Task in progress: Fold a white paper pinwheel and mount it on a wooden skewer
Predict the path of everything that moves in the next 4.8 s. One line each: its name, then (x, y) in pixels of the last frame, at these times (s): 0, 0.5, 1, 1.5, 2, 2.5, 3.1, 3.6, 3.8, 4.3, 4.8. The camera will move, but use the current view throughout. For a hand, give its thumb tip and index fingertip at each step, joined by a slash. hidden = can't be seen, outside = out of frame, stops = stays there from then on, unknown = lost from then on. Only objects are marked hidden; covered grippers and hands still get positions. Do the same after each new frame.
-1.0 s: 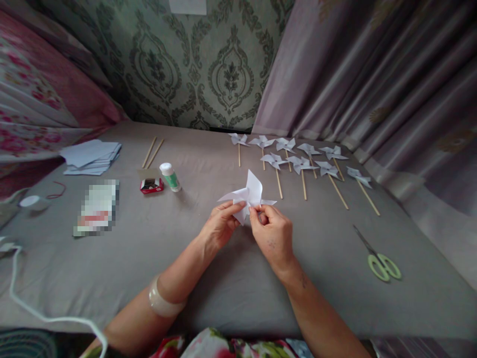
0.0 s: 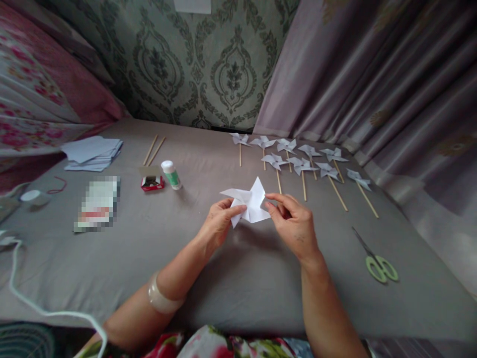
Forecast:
right hand: (268, 205)/(263, 200) (259, 210)/(256, 213) (260, 209)/(257, 212) (261, 208)/(257, 211) (261, 207)/(259, 208) (266, 208)/(265, 208) (256, 209)/(254, 210) (255, 207)/(255, 210) (256, 207)/(255, 209) (255, 207)/(254, 209) (251, 209)/(249, 210)

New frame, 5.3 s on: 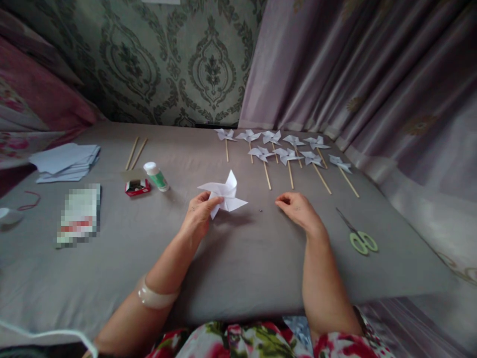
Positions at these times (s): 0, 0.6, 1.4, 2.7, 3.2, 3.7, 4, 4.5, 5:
white paper pinwheel: (224, 196) (222, 193) (221, 194) (219, 192) (219, 193) (207, 188) (207, 189) (212, 189) (220, 187)
small metal thumbtack: (261, 211) (260, 210) hidden (247, 200) (245, 197) (249, 212) (248, 215) hidden hidden
left hand: (226, 199)/(222, 195) (223, 197)/(220, 194) (223, 196)/(219, 193) (221, 196)/(217, 193) (221, 196)/(217, 194) (210, 191)/(206, 190) (209, 191)/(205, 190) (214, 192)/(210, 190) (223, 196)/(222, 193)
right hand: (276, 201)/(273, 202) (263, 209)/(262, 210) (252, 208)/(251, 208) (246, 201)/(247, 201) (252, 198)/(252, 195) (258, 204)/(254, 203) (251, 217)/(246, 216) (250, 207)/(246, 207) (225, 198)/(224, 199)

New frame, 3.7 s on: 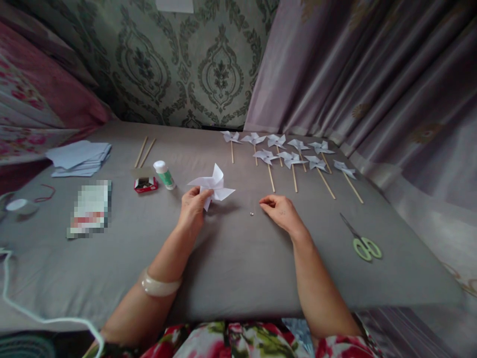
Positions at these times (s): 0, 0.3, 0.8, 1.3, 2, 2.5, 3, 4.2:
white paper pinwheel: (212, 188) (212, 189) (217, 189) (225, 187) (230, 187) (232, 187) stops
left hand: (215, 191)/(211, 190) (214, 191)/(210, 190) (218, 192)/(215, 190) (228, 196)/(227, 193) (231, 196)/(230, 191) (234, 196)/(231, 191) stops
right hand: (261, 205)/(257, 205) (254, 218)/(249, 217) (253, 208)/(249, 208) (230, 198)/(229, 199) (233, 196)/(234, 196) stops

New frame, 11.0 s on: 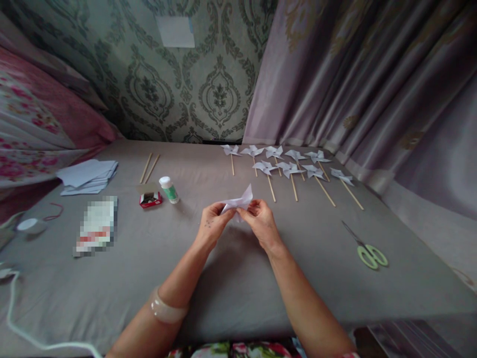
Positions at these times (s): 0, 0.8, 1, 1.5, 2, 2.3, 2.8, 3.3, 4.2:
white paper pinwheel: (238, 203) (237, 209) (237, 209) (238, 207) (238, 208) (238, 209) (238, 212) (238, 210) (236, 218)
right hand: (238, 208)/(247, 204) (235, 212)/(234, 209) (235, 213)/(234, 209) (236, 211)/(234, 209) (236, 211)/(234, 209) (236, 212)/(235, 210) (236, 213)/(235, 212) (236, 212)/(235, 212) (245, 214)/(243, 211)

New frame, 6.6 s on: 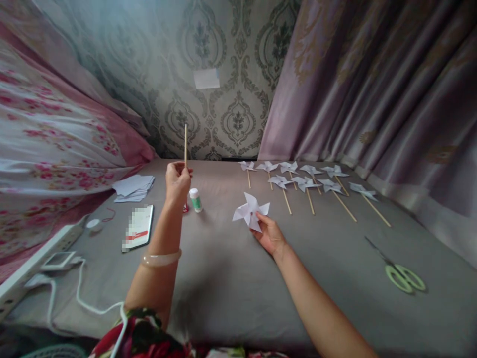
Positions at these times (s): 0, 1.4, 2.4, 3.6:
white paper pinwheel: (251, 211) (290, 210) (295, 219) (272, 201)
wooden skewer: (186, 157) (261, 232) (270, 226) hidden
left hand: (185, 168)/(184, 164) (268, 220)/(270, 208) (275, 230)/(281, 219) (267, 217)/(268, 221)
right hand: (254, 213)/(255, 212) (283, 212)/(285, 216) (289, 218)/(289, 218) (271, 203)/(270, 201)

